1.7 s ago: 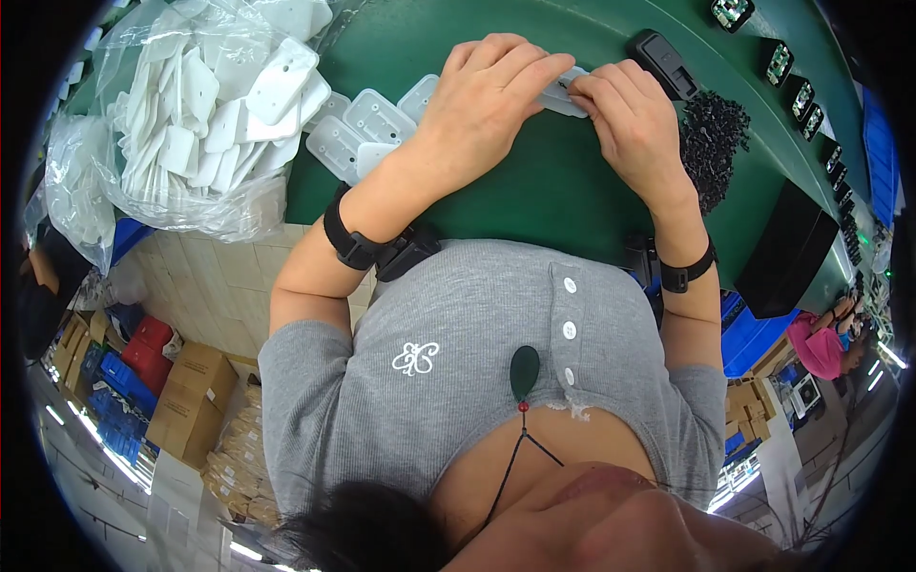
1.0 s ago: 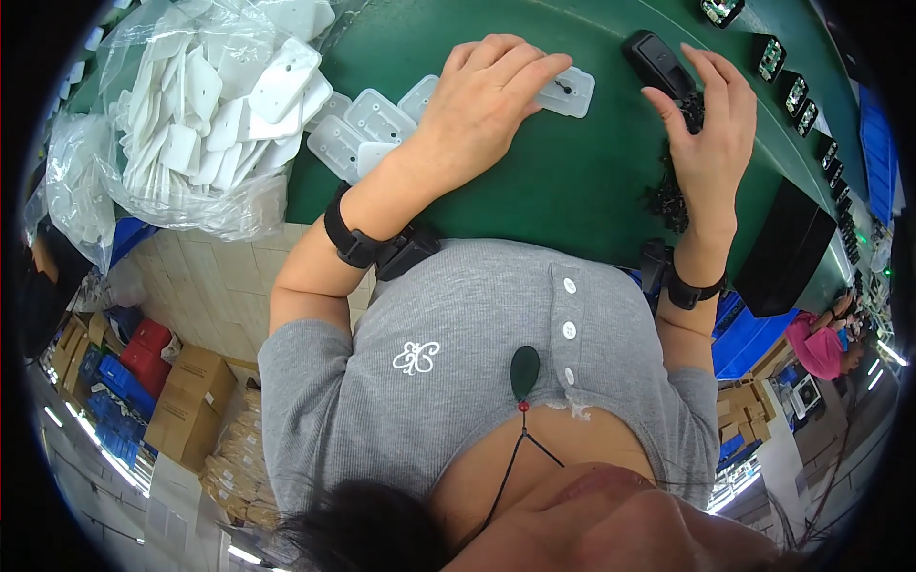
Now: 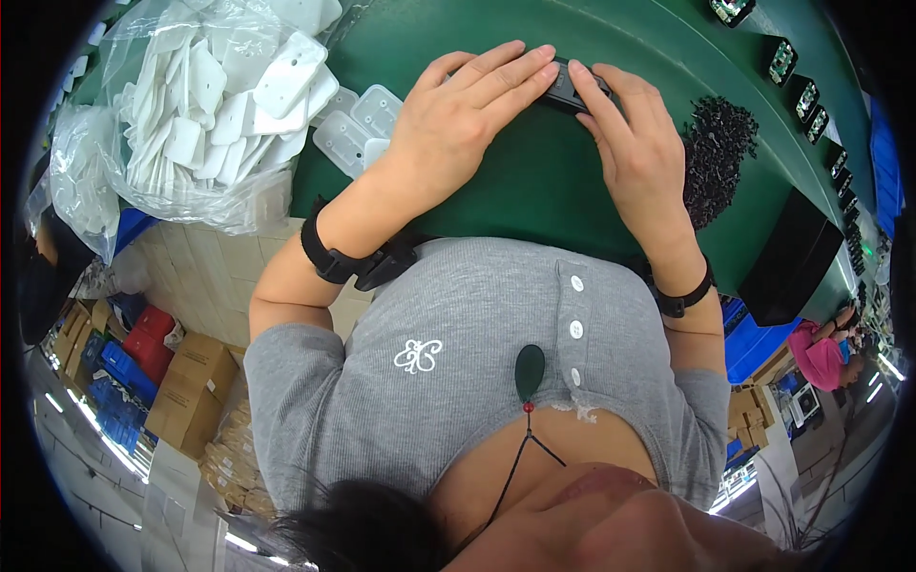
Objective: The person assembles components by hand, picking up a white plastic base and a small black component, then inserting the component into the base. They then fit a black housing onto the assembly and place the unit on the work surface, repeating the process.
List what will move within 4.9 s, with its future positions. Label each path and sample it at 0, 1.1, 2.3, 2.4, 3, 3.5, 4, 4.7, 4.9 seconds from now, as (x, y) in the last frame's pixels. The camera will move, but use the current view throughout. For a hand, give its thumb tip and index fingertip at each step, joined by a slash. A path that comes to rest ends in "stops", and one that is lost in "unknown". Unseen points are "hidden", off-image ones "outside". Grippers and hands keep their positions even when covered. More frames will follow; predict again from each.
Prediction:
white plastic base: hidden (469, 113) (544, 92) (547, 103) (584, 106) (585, 106) (593, 111) (588, 110) (587, 122)
small black component: hidden hidden hidden hidden (595, 108) (596, 108) (582, 112) (562, 96) (556, 91)
left hand: (490, 97)/(549, 68) (461, 113)/(449, 53) (531, 98)/(522, 77) (543, 107)/(535, 84) (595, 119)/(594, 103) (565, 105)/(573, 88) (568, 116)/(576, 108) (571, 115)/(574, 112) (568, 122)/(572, 119)

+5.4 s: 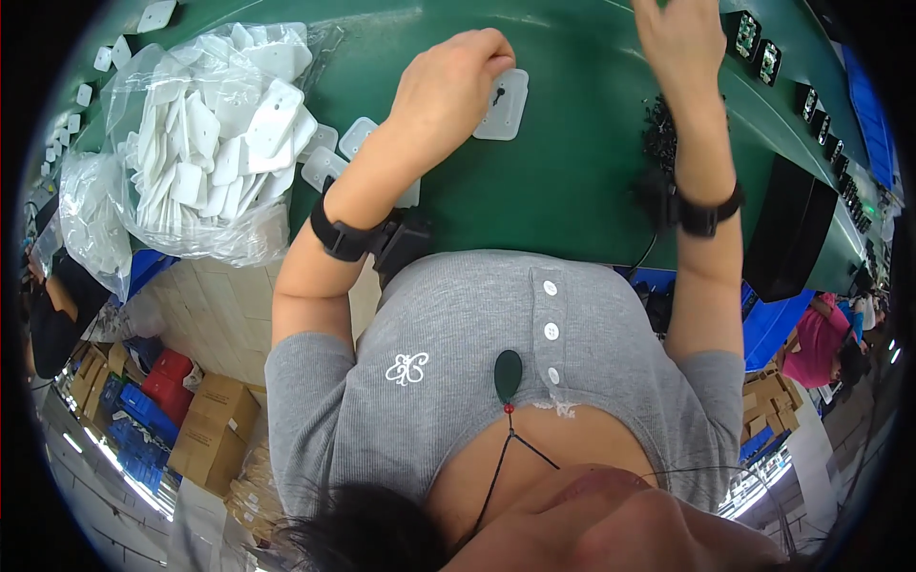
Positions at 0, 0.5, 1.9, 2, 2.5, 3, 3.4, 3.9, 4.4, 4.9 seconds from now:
white plastic base: (499, 104) (510, 86) hidden hidden outside hidden hidden hidden hidden hidden
white plastic base: (404, 192) (404, 192) (404, 192) (404, 192) (404, 192) (404, 192) (384, 152) (501, 123) (531, 129) (538, 127)
black housing: hidden hidden (531, 89) (540, 82) outside hidden hidden hidden hidden hidden
left hand: (496, 59)/(493, 55) (518, 124)/(509, 52) (489, 112)/(512, 63) (504, 96)/(513, 52) (403, 103)/(396, 71) (415, 223)/(412, 158) (408, 186)/(396, 141) (485, 125)/(478, 117) (514, 122)/(531, 105) (537, 128)/(545, 112)
right hand: outside outside (551, 99)/(542, 64) (558, 82)/(557, 44) outside outside (682, 25)/(690, 9) (660, 112)/(665, 106) (644, 107)/(654, 107) (624, 103)/(623, 100)

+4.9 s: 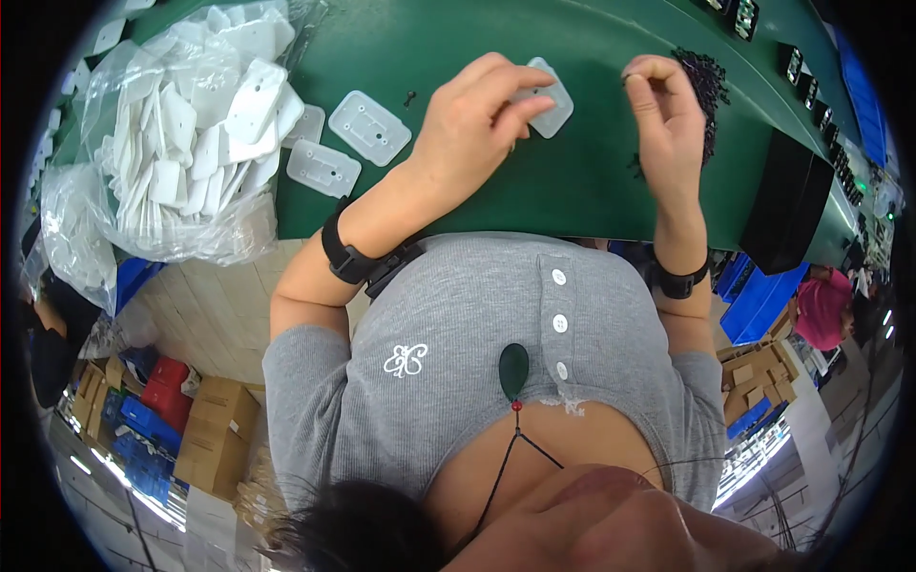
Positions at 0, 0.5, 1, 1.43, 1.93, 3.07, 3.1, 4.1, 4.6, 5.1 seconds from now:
white plastic base: (544, 97) (537, 102) (533, 108) (537, 90) (551, 81) (502, 80) (501, 81) (511, 64) (524, 55) (537, 47)
black housing: hidden hidden hidden hidden hidden hidden hidden (566, 46) (517, 63) (524, 62)
small black component: (625, 77) (551, 80) (547, 94) (551, 86) (543, 87) (495, 72) (497, 73) hidden hidden hidden
left hand: (542, 99)/(551, 83) (555, 104)/(540, 91) (541, 105)/(538, 90) (517, 88)/(523, 80) (538, 96)/(534, 93) (480, 47)/(479, 46) (486, 43)/(483, 41) (471, 72)/(505, 33) (451, 83)/(495, 49) (477, 94)/(497, 46)
right hand: (631, 76)/(630, 73) (560, 87)/(559, 76) (560, 94)/(562, 84) (560, 96)/(569, 93) (550, 92)/(557, 95) outside outside (585, 68)/(589, 30) (542, 86)/(523, 53) (545, 80)/(522, 49)

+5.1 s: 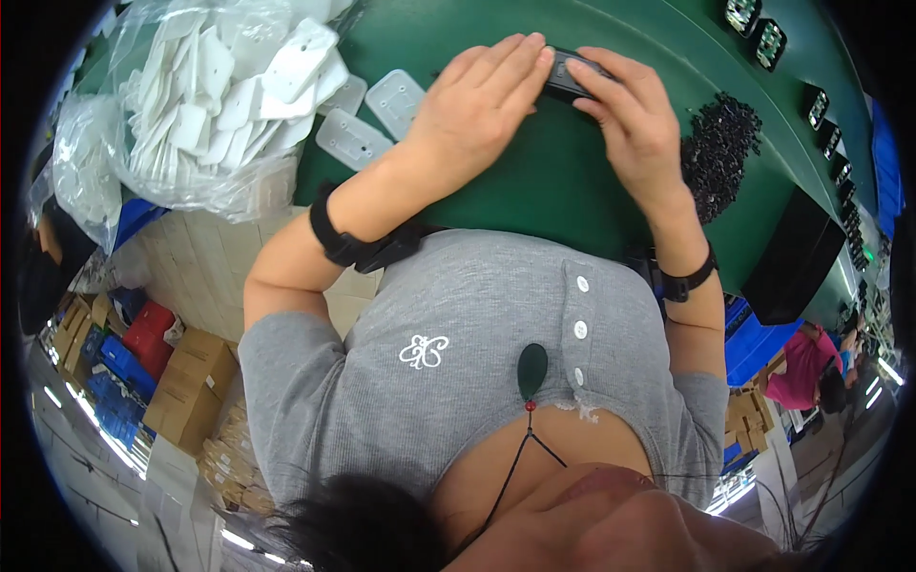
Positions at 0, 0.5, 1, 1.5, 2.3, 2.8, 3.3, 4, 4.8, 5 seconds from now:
white plastic base: (399, 104) (399, 104) (432, 122) (450, 94) (578, 121) (596, 109) (590, 107) (596, 96) (581, 92) (552, 78)
black housing: (572, 76) (592, 37) hidden hidden hidden hidden hidden hidden hidden hidden
small black component: hidden hidden hidden hidden hidden (616, 105) (593, 102) (590, 101) (572, 86) (545, 71)
left hand: (520, 98)/(549, 55) (563, 95)/(546, 54) (408, 132)/(440, 95) (443, 107)/(446, 79) (560, 111)/(576, 104) (581, 104)/(594, 93) (578, 104)/(586, 96) (579, 106)/(577, 100) (547, 62)/(552, 54) (533, 39)/(529, 36)
right hand: (588, 97)/(574, 63) (625, 59)/(636, 15) outside (752, 63)/(752, 56) (699, 117)/(705, 115) (624, 108)/(621, 94) (605, 111)/(611, 97) (592, 108)/(598, 111) (604, 85)/(629, 65) outside

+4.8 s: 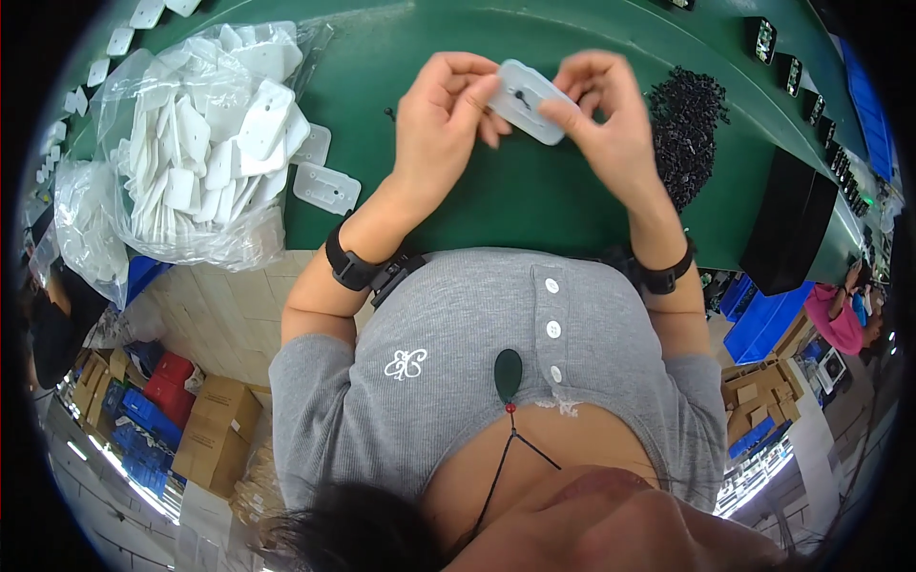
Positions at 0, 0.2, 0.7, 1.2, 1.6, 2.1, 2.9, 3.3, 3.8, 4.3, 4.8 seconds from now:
white plastic base: (530, 102) (500, 93) (512, 96) (528, 71) (521, 93) (534, 91) (552, 88) (699, 26) hidden hidden hidden
white plastic base: (266, 120) (266, 120) (266, 120) (266, 120) (266, 120) (266, 120) (266, 120) (266, 120) (257, 120) (362, 83) (529, 134)
black housing: hidden hidden hidden (603, 40) (548, 77) (529, 87) (548, 69) (695, 4) hidden hidden hidden
small black component: (521, 97) (493, 87) hidden hidden hidden hidden hidden hidden hidden hidden hidden
small black component: hidden (625, 105) (625, 105) (625, 105) (625, 105) (625, 105) (625, 105) (625, 105) (625, 105) (625, 105) (600, 104)
left hand: (491, 79)/(497, 70) (476, 58)/(472, 57) (531, 134)/(502, 61) (529, 111)/(532, 48) (486, 101)/(514, 50) (465, 102)/(510, 68) (509, 87)/(503, 50) (428, 102)/(384, 59) (266, 106)/(251, 100) (326, 91)/(317, 67) (519, 119)/(529, 113)
right hand: (551, 89)/(573, 63) outside outside (610, 58)/(622, 24) (571, 95)/(573, 56) (549, 108)/(544, 70) (563, 76)/(562, 35) (706, 30)/(727, 8) outside (651, 78)/(651, 59) (610, 113)/(607, 100)

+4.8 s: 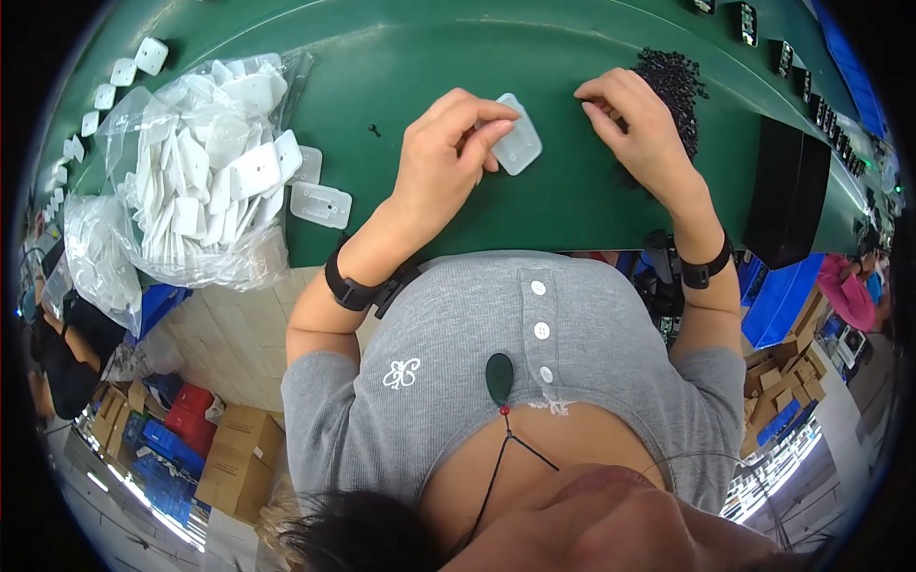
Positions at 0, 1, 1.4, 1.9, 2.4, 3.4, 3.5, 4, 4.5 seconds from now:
white plastic base: (512, 134) (526, 106) (530, 103) (535, 118) (443, 110) (484, 93) (479, 99) hidden hidden
black housing: hidden hidden hidden hidden hidden (546, 59) (506, 83) (488, 91) (510, 75)
small black component: (580, 97) (520, 110) (521, 107) (479, 101) (438, 97) (486, 91) hidden hidden hidden
left hand: (503, 122)/(511, 115) (507, 117)/(506, 107) (516, 115)/(511, 116) (514, 118)/(518, 118) (439, 63)/(440, 64) (458, 110)/(471, 60) (443, 111)/(465, 61) (436, 124)/(463, 78) (481, 95)/(464, 59)
right hand: (593, 106)/(587, 94) (537, 121)/(544, 119) (531, 121)/(538, 118) (531, 130)/(549, 108) outside (565, 83)/(560, 45) (534, 99)/(521, 61) (512, 111)/(486, 82) (520, 81)/(509, 35)

